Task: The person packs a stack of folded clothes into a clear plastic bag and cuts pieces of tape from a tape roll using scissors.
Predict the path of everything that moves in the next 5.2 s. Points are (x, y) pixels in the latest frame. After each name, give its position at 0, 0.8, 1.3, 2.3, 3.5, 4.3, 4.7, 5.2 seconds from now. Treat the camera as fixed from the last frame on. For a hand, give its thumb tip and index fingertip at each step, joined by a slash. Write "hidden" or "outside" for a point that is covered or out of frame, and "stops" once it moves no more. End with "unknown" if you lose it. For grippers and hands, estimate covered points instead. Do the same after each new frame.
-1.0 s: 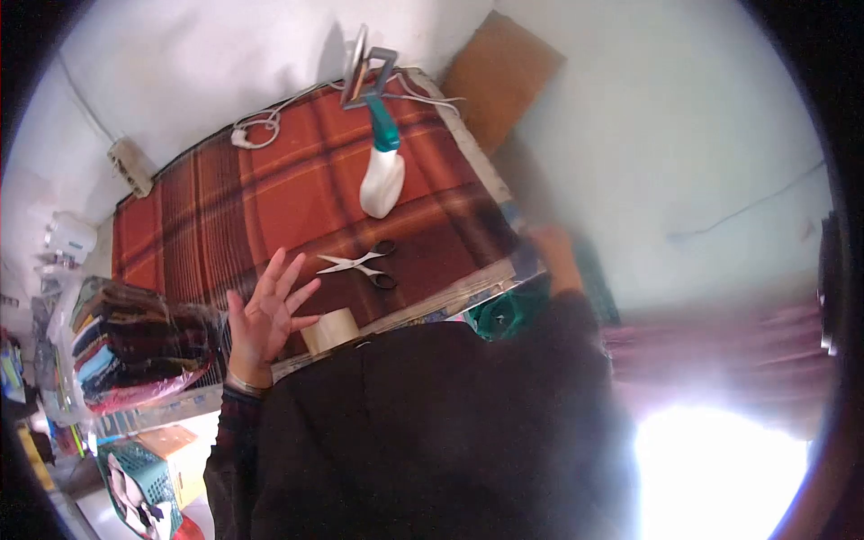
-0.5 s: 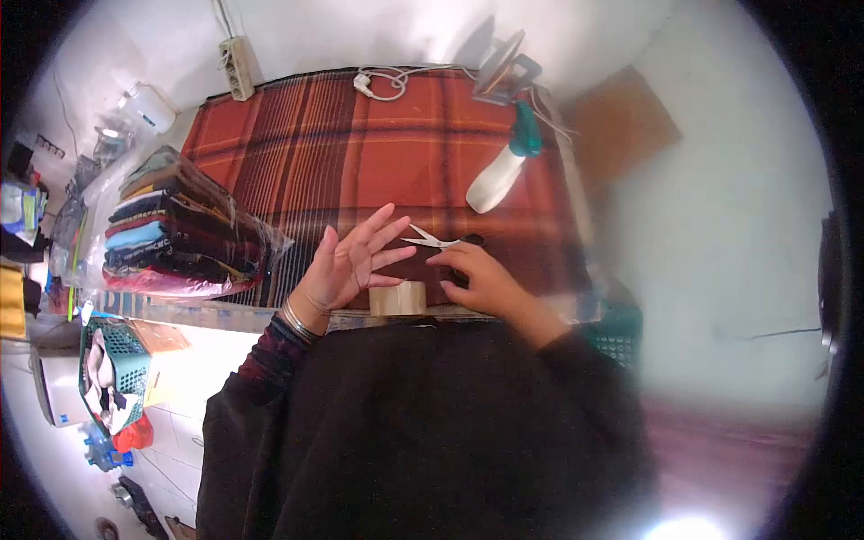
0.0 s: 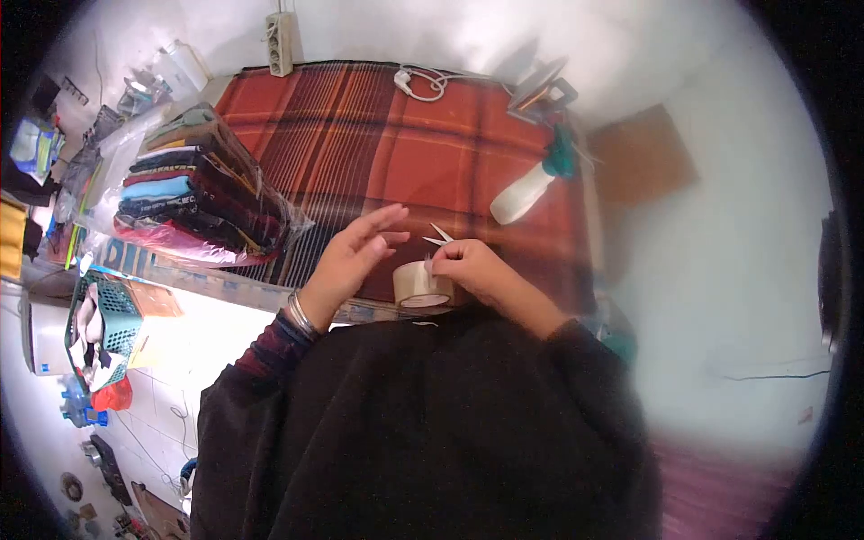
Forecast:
roll of clear packing tape: (423, 285) (391, 275) (381, 302) (405, 312) (429, 265) (372, 265) (280, 261) (263, 264)
left hand: (386, 238)/(396, 205) (374, 255)/(380, 240) (371, 254)/(379, 226) (398, 277)/(382, 206) (417, 233)/(391, 173) (353, 237)/(320, 150) (268, 249)/(281, 171) (217, 207)/(269, 194)
right hand: (426, 274)/(432, 280) (417, 233)/(412, 241) (385, 254)/(386, 245) (389, 232)/(390, 233) (590, 342)/(586, 348) (377, 234)/(372, 212) (286, 222)/(288, 210) (276, 222)/(283, 212)

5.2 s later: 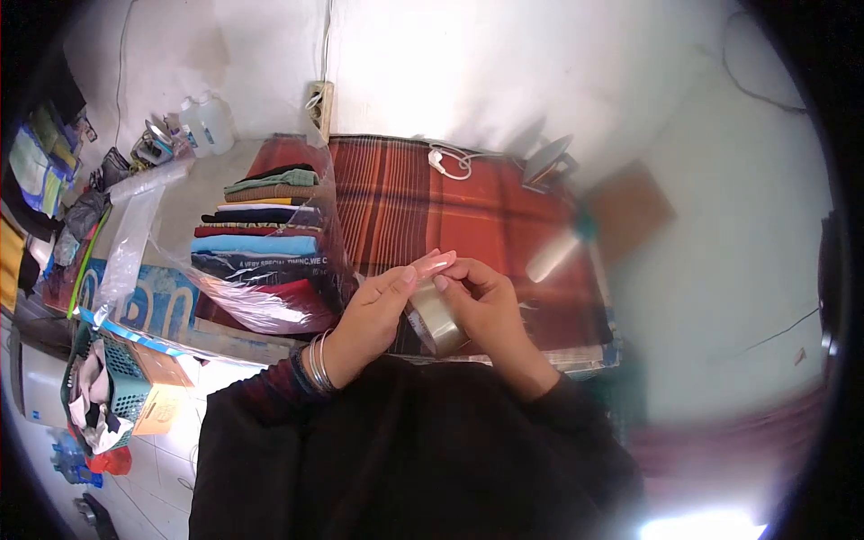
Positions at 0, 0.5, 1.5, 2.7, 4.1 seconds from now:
roll of clear packing tape: (437, 320) (438, 287) (442, 302) (420, 339) (364, 362)
black-handled scissors: (508, 306) (508, 306) (508, 306) (517, 322) (465, 328)
left hand: (414, 271)/(449, 263) (399, 226)/(437, 225) (304, 232)/(410, 227) (363, 221)/(457, 277) (307, 280)/(426, 320)
right hand: (437, 287)/(435, 279) (436, 320)/(435, 300) (438, 317)/(443, 310) (529, 342)/(534, 331) (514, 355)/(509, 319)

